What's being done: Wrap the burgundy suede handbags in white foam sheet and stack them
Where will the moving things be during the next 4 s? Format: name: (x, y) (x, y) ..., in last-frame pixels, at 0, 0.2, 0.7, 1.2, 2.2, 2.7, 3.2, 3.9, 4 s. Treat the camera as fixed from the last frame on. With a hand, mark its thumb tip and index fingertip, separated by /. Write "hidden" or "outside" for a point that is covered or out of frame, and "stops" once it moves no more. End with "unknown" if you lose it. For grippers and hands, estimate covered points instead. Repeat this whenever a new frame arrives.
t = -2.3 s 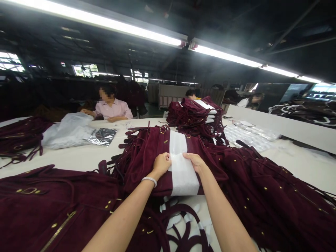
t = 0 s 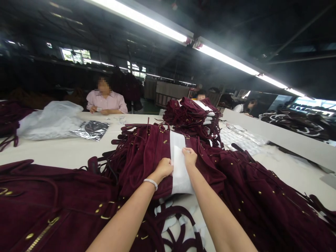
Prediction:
burgundy suede handbag: (168, 160) (169, 160) (170, 159) (171, 160) (172, 162) (176, 159) stops
white foam sheet: (180, 162) (179, 162) (180, 159) (180, 163) (183, 164) (186, 161) stops
left hand: (172, 169)/(173, 169) (172, 168)/(173, 171) (175, 167)/(182, 161) (177, 169)/(179, 163) (178, 173)/(181, 164) (187, 173)/(186, 164) (188, 174)/(187, 165) stops
right hand: (183, 149)/(183, 150) (182, 151)/(182, 151) (183, 152)/(182, 153) (182, 153)/(183, 154) (191, 145)/(193, 149) outside outside outside outside

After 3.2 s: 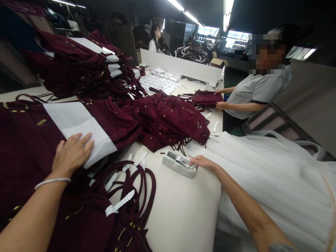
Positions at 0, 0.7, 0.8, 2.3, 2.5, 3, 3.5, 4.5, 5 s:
burgundy suede handbag: (60, 137) (60, 136) (61, 135) (59, 144) (64, 144) (68, 142) (73, 143) (75, 140) (74, 139)
white foam sheet: (81, 131) (83, 131) (83, 131) (73, 136) (75, 136) (80, 136) (88, 137) (89, 138) (85, 135)
piece of clear tape: hidden (196, 165) (198, 167) (69, 132) (73, 133) (80, 133) (88, 136) hidden hidden
left hand: (91, 141)/(89, 134) (92, 140)/(89, 134) (92, 140)/(89, 134) (87, 146)/(85, 137) (86, 147)/(84, 137) (87, 147)/(86, 139) (85, 149)/(89, 145) (78, 153)/(88, 145) (104, 162)/(95, 144)
right hand: (189, 160)/(191, 164) (200, 165)/(202, 170) (200, 167)/(203, 171) (60, 127)/(66, 128) (65, 129)/(70, 129) (74, 131)/(78, 134) (80, 136)/(89, 137) (86, 135)/(90, 128) (140, 124)/(143, 122)

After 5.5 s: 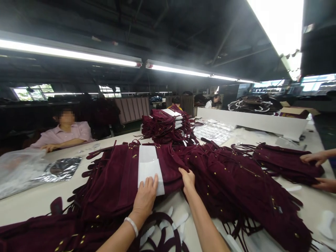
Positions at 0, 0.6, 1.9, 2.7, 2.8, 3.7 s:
burgundy suede handbag: (144, 172) (145, 145) (114, 142) (118, 166) (123, 165) (123, 173)
white foam sheet: (150, 168) (152, 141) (115, 150) (117, 164) (122, 163) (122, 172)
left hand: (150, 190)/(157, 176) (144, 138)/(142, 137) (102, 168)/(104, 164) (126, 171)/(121, 167) (130, 171)/(125, 167) (121, 190)/(126, 190)
right hand: (179, 165)/(182, 164) (167, 166)/(169, 162) (157, 127)/(160, 127) (162, 156)/(164, 150) (165, 154)/(167, 146) (125, 173)/(128, 165)

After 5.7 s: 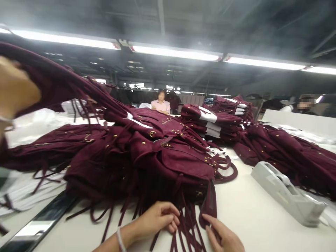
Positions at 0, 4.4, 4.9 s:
burgundy suede handbag: (171, 154) (204, 210) (186, 197)
left hand: (178, 220)/(179, 218) outside outside
right hand: (208, 229)/(202, 217) (253, 215)/(246, 203) unknown

